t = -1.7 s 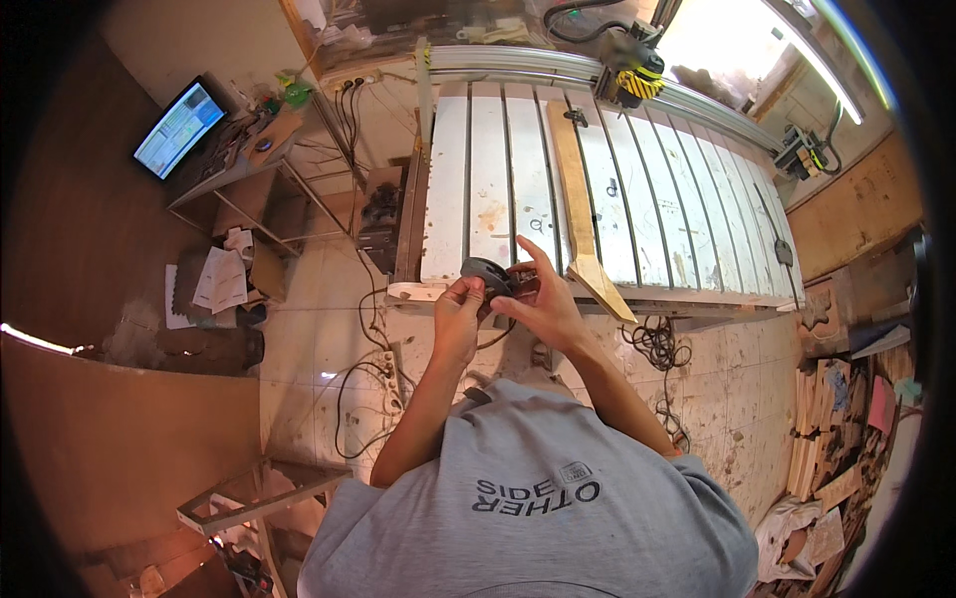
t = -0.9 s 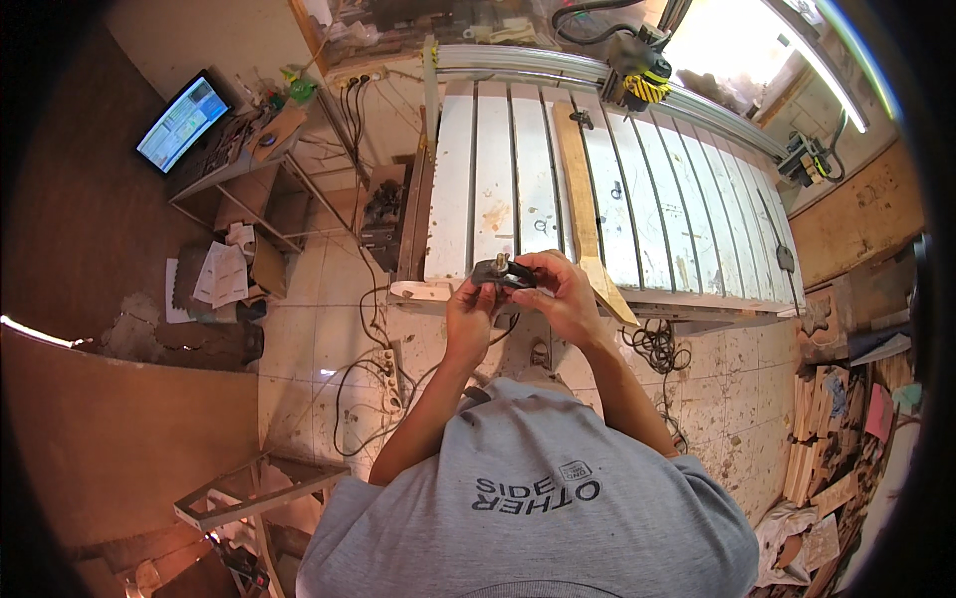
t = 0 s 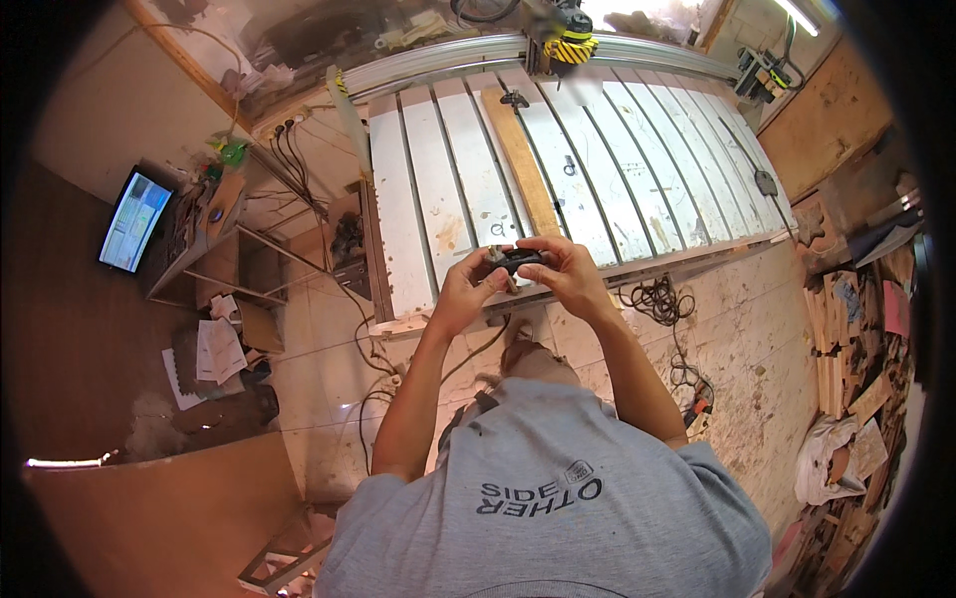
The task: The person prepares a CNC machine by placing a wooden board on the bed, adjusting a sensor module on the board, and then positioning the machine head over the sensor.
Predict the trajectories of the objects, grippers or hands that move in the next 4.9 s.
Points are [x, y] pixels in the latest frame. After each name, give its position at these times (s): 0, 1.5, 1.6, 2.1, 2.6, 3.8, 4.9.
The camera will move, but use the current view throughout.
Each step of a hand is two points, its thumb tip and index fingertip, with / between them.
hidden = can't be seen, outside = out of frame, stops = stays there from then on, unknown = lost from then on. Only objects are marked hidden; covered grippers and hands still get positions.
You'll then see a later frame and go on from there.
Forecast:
black hold-down clamp with metal bolt: [512, 260] hidden hidden hidden [457, 97] stops
left hand: [508, 274]/[508, 252] [453, 92]/[444, 86] [452, 92]/[443, 86] [459, 92]/[451, 88] [462, 101]/[449, 98] [449, 105]/[435, 99] [453, 106]/[444, 98]
right hand: [520, 270]/[517, 247] [555, 212]/[556, 190] stops

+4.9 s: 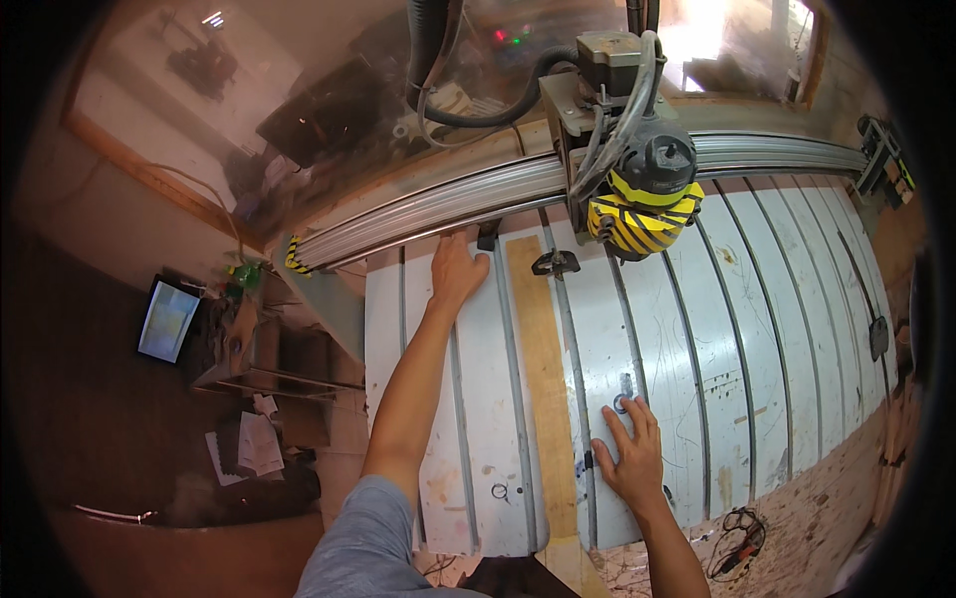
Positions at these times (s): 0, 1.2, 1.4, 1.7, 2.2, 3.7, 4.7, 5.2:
left hand: [477, 252]/[466, 238] [505, 239]/[483, 221] [506, 236]/[485, 217] [502, 243]/[500, 219] [495, 251]/[487, 226] [488, 260]/[471, 237] [495, 252]/[494, 229] [489, 258]/[501, 233]

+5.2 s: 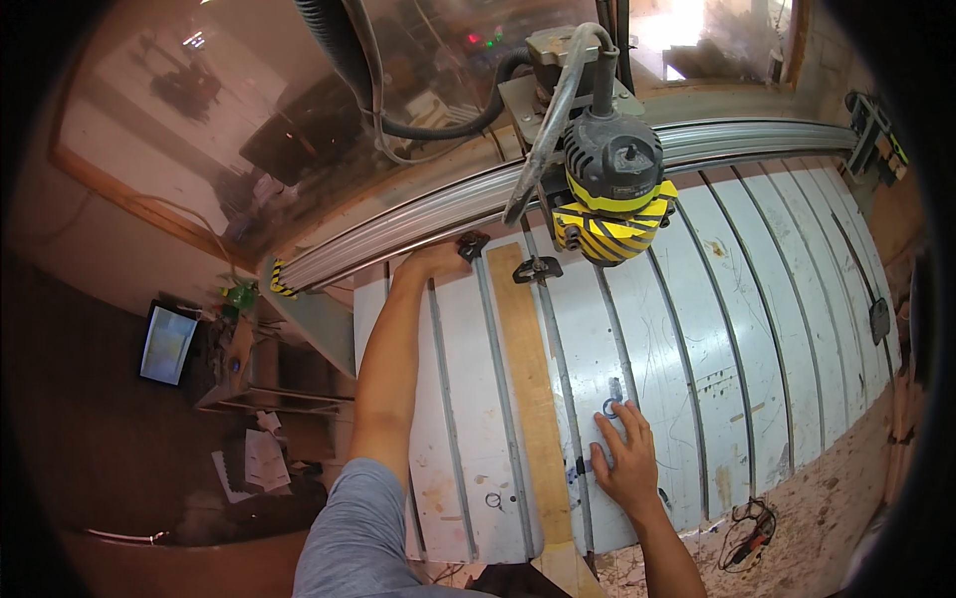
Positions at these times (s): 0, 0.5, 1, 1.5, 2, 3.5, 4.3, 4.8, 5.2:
left hand: [469, 268]/[479, 241] [481, 251]/[464, 227] [476, 253]/[463, 232] [476, 251]/[462, 230] [489, 247]/[476, 230] [484, 248]/[472, 221] [492, 255]/[482, 225] [490, 254]/[470, 223] [486, 264]/[469, 228]
right hand: [597, 448]/[600, 419] [598, 448]/[601, 420] [598, 448]/[600, 419] [599, 447]/[601, 419] [617, 438]/[617, 420] [490, 250]/[468, 233] [489, 244]/[475, 232] [487, 240]/[481, 228] [504, 248]/[498, 235]

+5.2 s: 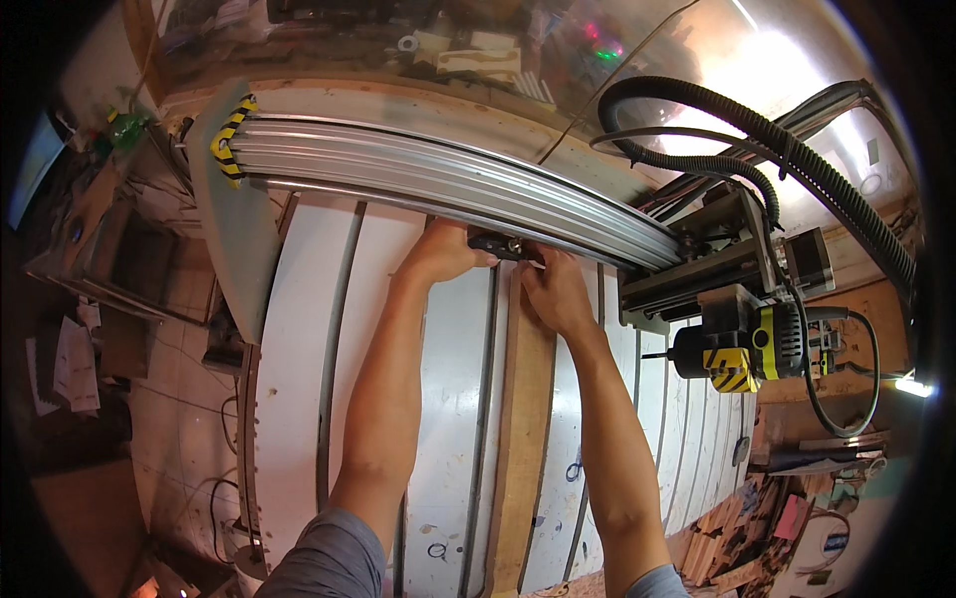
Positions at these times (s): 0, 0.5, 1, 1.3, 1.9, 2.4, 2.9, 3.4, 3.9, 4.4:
black hold-down clamp with metal bolt: [506, 247] [509, 250] [508, 262] [505, 273] [489, 266] [489, 297] stops
left hand: [492, 268]/[487, 212] [501, 277]/[500, 221] [493, 283]/[505, 240] [495, 297]/[513, 255] [481, 289]/[498, 248] [486, 305]/[499, 285] [489, 305]/[493, 286] [496, 309]/[497, 293] stops
right hand: [527, 265]/[523, 245] [514, 260]/[517, 241] [542, 276]/[525, 243] [560, 291]/[536, 257] [602, 471]/[595, 456] [577, 426]/[571, 408] [520, 308]/[500, 293] [514, 291]/[507, 284] [507, 297]/[508, 288] [505, 298]/[510, 284]

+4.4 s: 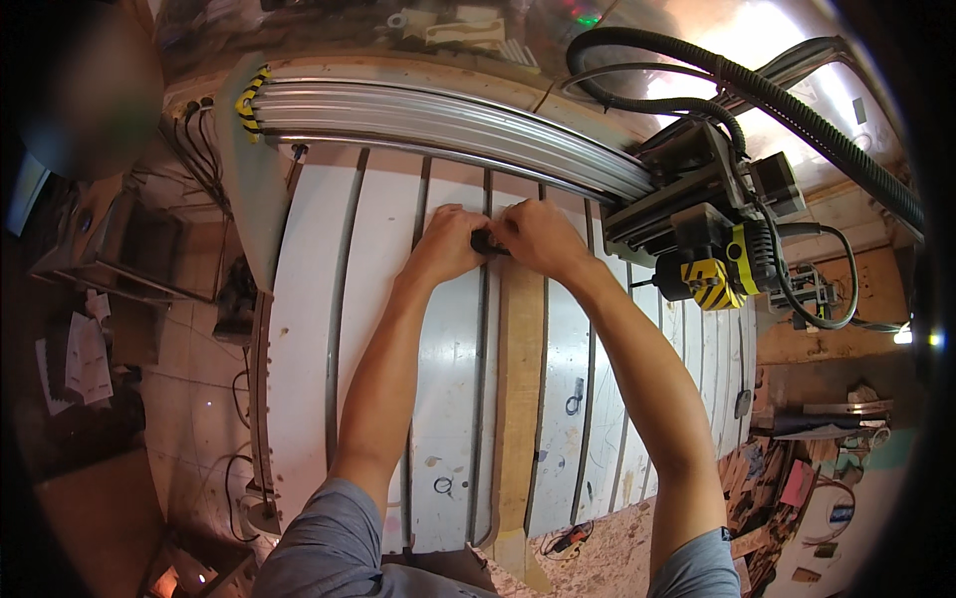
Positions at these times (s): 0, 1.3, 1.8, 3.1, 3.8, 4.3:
right hand: [497, 236]/[501, 225] [500, 236]/[502, 223] [496, 229]/[503, 237] [504, 247]/[495, 239] [490, 225]/[501, 231] [492, 237]/[481, 227]

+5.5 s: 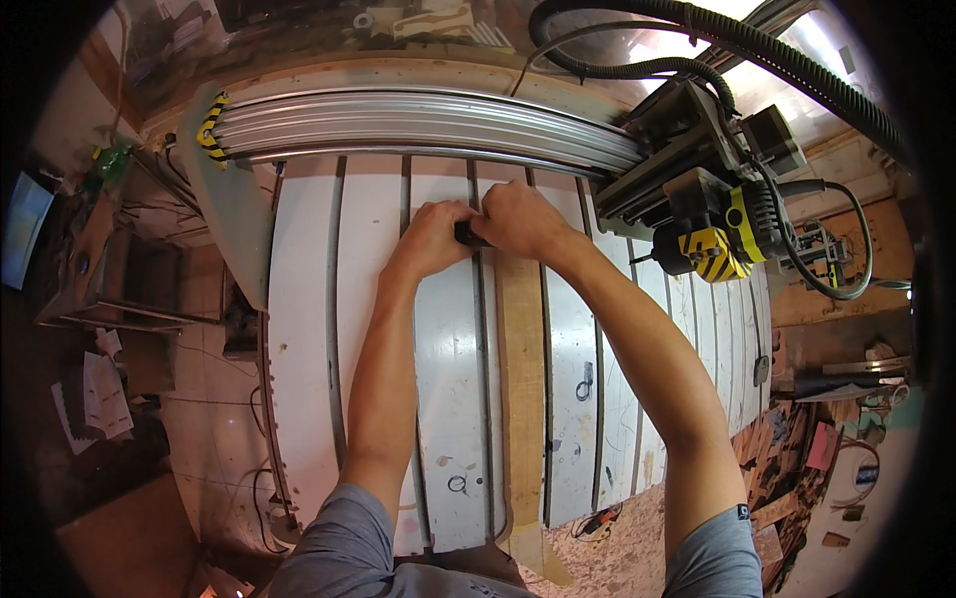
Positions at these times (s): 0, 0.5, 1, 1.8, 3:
right hand: [477, 221]/[495, 225] [487, 227]/[482, 216] [481, 228]/[481, 220] [500, 234]/[483, 218] [487, 237]/[482, 219]

